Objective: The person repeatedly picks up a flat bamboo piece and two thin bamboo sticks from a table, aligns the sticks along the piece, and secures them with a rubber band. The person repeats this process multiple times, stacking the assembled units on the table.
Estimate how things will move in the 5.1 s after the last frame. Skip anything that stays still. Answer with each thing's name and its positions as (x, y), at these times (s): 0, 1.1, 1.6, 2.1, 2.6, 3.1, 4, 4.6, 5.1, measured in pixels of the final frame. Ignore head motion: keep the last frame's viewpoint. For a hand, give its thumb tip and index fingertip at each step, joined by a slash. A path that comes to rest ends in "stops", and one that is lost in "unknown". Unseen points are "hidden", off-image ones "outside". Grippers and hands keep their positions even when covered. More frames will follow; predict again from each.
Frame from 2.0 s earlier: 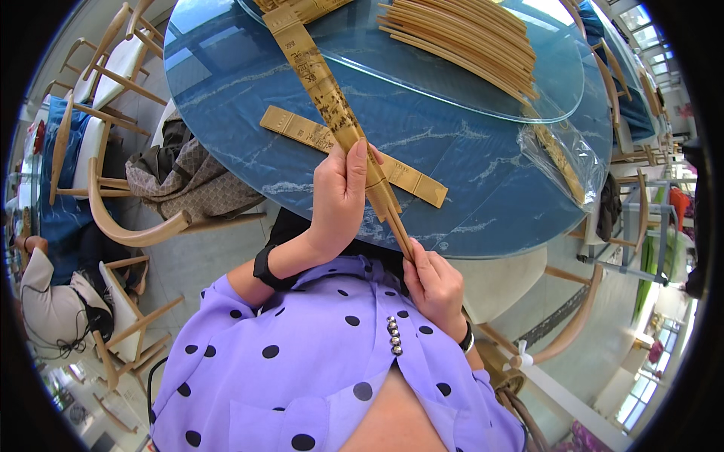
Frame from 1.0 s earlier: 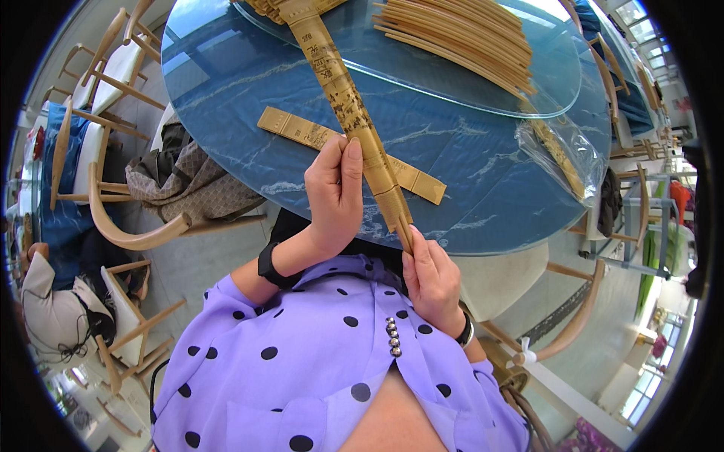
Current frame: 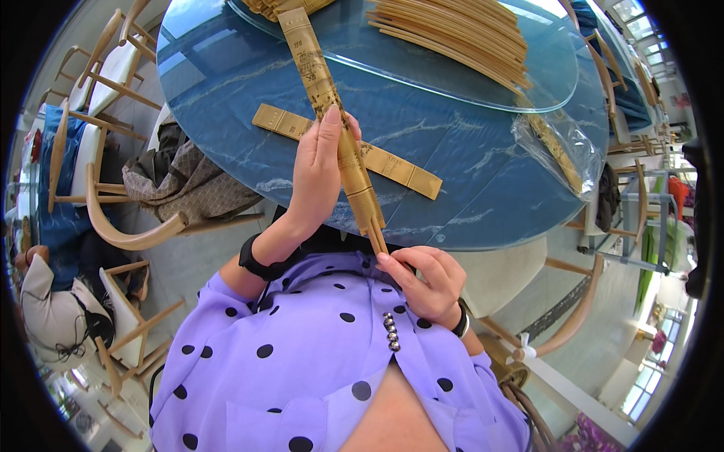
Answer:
gold paper chopstick sleeve: (334, 114) (349, 134) (353, 129) (352, 126) (358, 132) (357, 138) (369, 114) outside outside
left hand: (330, 110)/(353, 137) (348, 118)/(366, 149) (357, 123)/(373, 154) (360, 134)/(372, 163) (364, 137)/(372, 167) (361, 130)/(372, 160) (372, 130)/(376, 151) outside outside
right hand: (383, 267)/(382, 255) (378, 258)/(382, 243) (378, 259)/(382, 244) (381, 249)/(381, 239) (383, 251)/(380, 241) (382, 246)/(384, 232) (374, 239)/(388, 229) (431, 196)/(445, 194) (466, 93)/(473, 90)

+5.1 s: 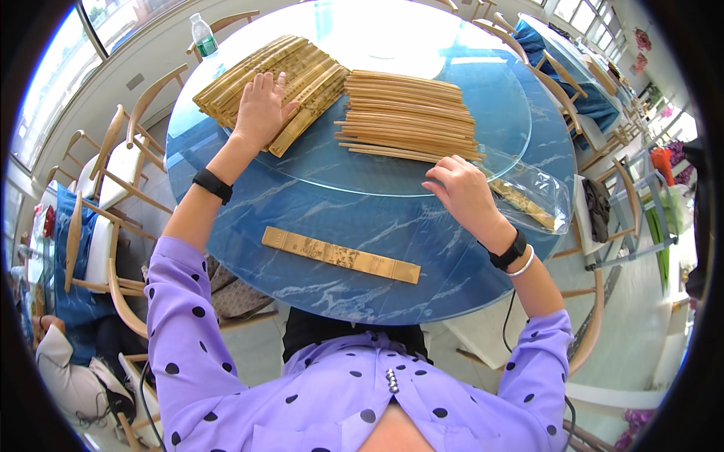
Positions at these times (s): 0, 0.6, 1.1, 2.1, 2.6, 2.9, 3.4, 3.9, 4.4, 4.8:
gold paper chopstick sleeve: (340, 257) (340, 257) (340, 257) (340, 257) (340, 257) (351, 259) (357, 267) (358, 271) (357, 265) (361, 260)
pair of wooden chopsticks: hidden (409, 154) (408, 160) (419, 320) (457, 291) (459, 284) (445, 279) (443, 283) (440, 279) (445, 277)
gold paper chopstick sleeve: hidden hidden hidden hidden hidden hidden hidden hidden (345, 276) (330, 266)
left hand: (299, 104)/(285, 78) (304, 136)/(302, 102) (310, 255)/(304, 221) (348, 291)/(372, 271) (390, 281)/(395, 250) (394, 279)/(401, 255) (409, 306)/(412, 268) (410, 314)/(415, 279) (403, 298)/(413, 268) (392, 285)/(399, 257)
right hand: (428, 186)/(433, 182) (423, 166)/(428, 157) (419, 168)/(426, 160) (387, 326)/(411, 322) (446, 289)/(456, 291) (438, 286)/(441, 278) (421, 290)/(414, 290) (417, 301)/(413, 299) (415, 283)/(417, 287) (419, 276)/(426, 289)

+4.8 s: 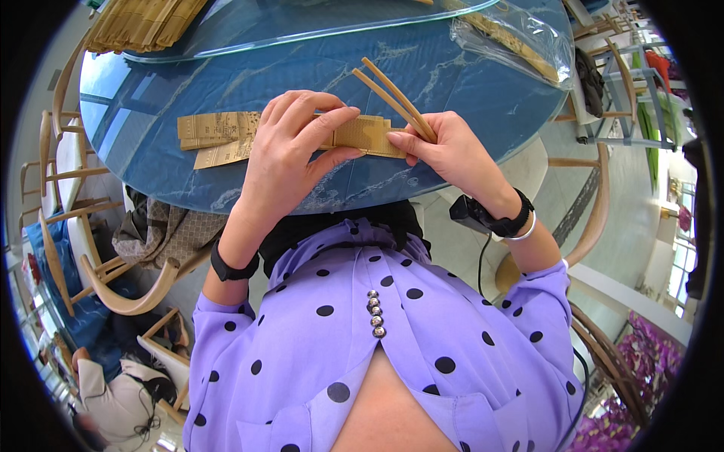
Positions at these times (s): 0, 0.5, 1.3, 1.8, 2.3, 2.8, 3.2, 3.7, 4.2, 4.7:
gold paper chopstick sleeve: (296, 129) (291, 132) (282, 160) (280, 153) (258, 164) (216, 154) (222, 157) (240, 123) (237, 138) (109, 175)
pair of wooden chopsticks: (427, 133) (436, 129) (426, 138) (424, 145) (432, 147) (461, 155) (453, 161) (422, 163) (383, 178) (306, 176)
gold paper chopstick sleeve: (247, 150) (272, 150) stops
left hand: (354, 154)/(354, 113) (371, 164)/(372, 119) (373, 164)/(386, 125) (360, 168)/(376, 138) (353, 165)/(360, 138) (337, 158)/(329, 122) (338, 161)/(335, 125) (289, 159)/(295, 165) (300, 156)/(320, 153) (162, 176)/(189, 157)
right hand: (390, 136)/(403, 153) (392, 148)/(383, 148) (389, 156)/(380, 149) (385, 168)/(379, 161) (389, 178)/(395, 166) (433, 170)/(449, 129) (416, 174)/(431, 142) (394, 171)/(403, 140) (365, 190)/(368, 153) (390, 218)/(397, 195)

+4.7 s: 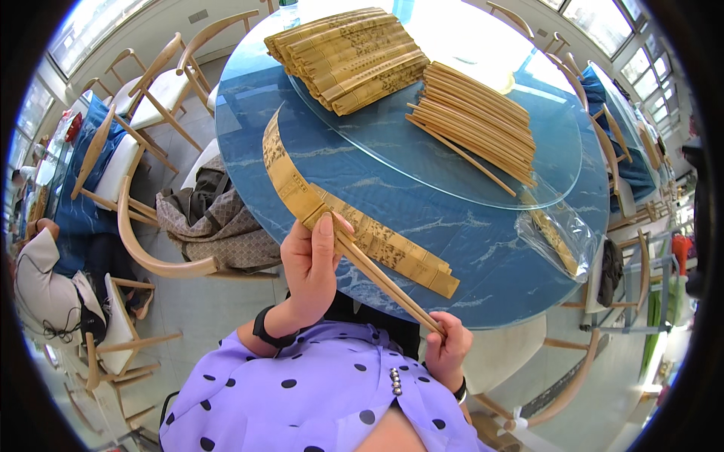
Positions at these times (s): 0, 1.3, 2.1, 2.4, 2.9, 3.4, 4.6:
gold paper chopstick sleeve: (293, 190) (343, 175) (338, 184) (326, 182) (330, 191) (330, 192) (343, 188)
pair of wooden chopsticks: (380, 277) (409, 281) (408, 282) (392, 269) (390, 269) (401, 273) (409, 286)
left hand: (320, 221)/(342, 223) (363, 219)/(371, 243) (340, 194)/(374, 216) (322, 174)/(351, 198) (320, 176)/(347, 199) (328, 187)/(356, 209) (341, 188)/(373, 206)
right hand: (423, 331)/(432, 319) (422, 331)/(438, 321) (420, 325)/(434, 315) (425, 337)/(431, 310) (422, 337)/(435, 320) (432, 322)/(434, 301) (427, 331)/(429, 313)

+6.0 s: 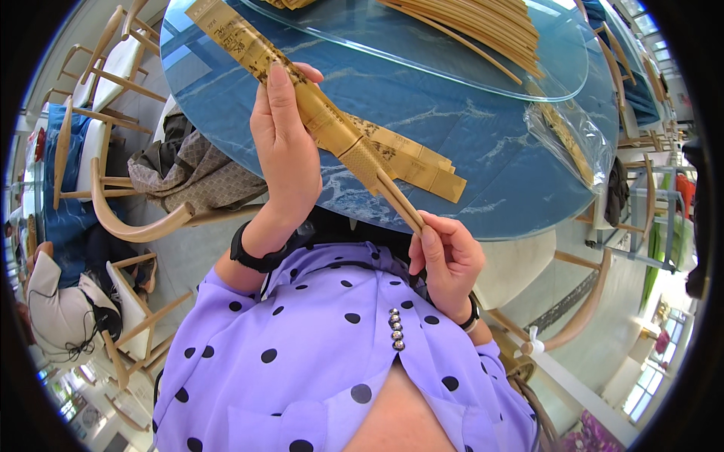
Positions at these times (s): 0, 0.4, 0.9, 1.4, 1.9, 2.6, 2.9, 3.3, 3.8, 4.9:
gold paper chopstick sleeve: (296, 93) (302, 70) (325, 58) (320, 74) (340, 69) (344, 81) (355, 83) (369, 95) (375, 96) (379, 115)
pair of wooden chopsticks: (395, 197) (392, 183) (399, 193) (381, 200) (394, 214) (388, 216) hidden hidden hidden hidden
left hand: (275, 71)/(319, 82) (311, 111)/(346, 119) (339, 120)/(361, 137) (322, 79)/(360, 103) (363, 124)/(388, 150) (364, 136)/(386, 160) (375, 146)/(393, 170) (383, 154)/(398, 181) (388, 155)/(394, 184) (383, 147)/(392, 178)
right hand: (424, 232)/(417, 215) (419, 229)/(418, 209) (410, 223)/(409, 205) (391, 235)/(394, 217) (393, 247)/(394, 231) (386, 240)/(394, 226) (386, 243)/(394, 232) (393, 247)/(392, 234) (397, 243)/(390, 230) (400, 235)/(396, 223)

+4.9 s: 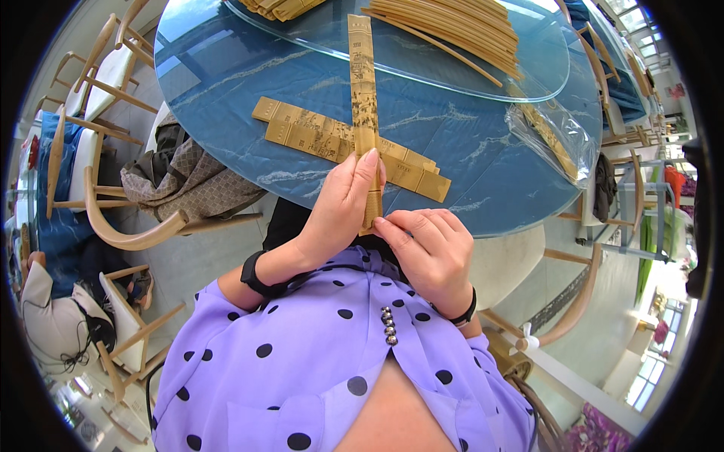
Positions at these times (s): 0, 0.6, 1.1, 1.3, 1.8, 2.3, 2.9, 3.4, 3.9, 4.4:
gold paper chopstick sleeve: (365, 122) (366, 114) outside outside outside hidden hidden hidden hidden hidden
gold paper chopstick sleeve: (350, 154) (350, 154) (350, 154) (350, 154) (350, 154) (350, 154) (350, 154) (350, 154) (350, 154) (393, 160)
pair of wooden chopsticks: hidden hidden (447, 33) (447, 33) (447, 33) (436, 40) (440, 62) (415, 233) (473, 198) (466, 187)
left hand: (369, 152)/(379, 181) (373, 158)/(381, 188) (321, 39)/(312, 49) outside outside (306, 186)/(306, 162) (327, 165)/(329, 137) (324, 210)/(374, 169) (370, 187)/(386, 152) (370, 179)/(383, 146)
right hand: (388, 235)/(384, 223) (389, 240)/(383, 222) (383, 221)/(399, 206) (400, 212)/(414, 204) (473, 133)/(482, 126) (445, 59)/(460, 54) (456, 69)/(457, 62) (387, 245)/(402, 232) (443, 207)/(453, 197) (432, 200)/(446, 192)

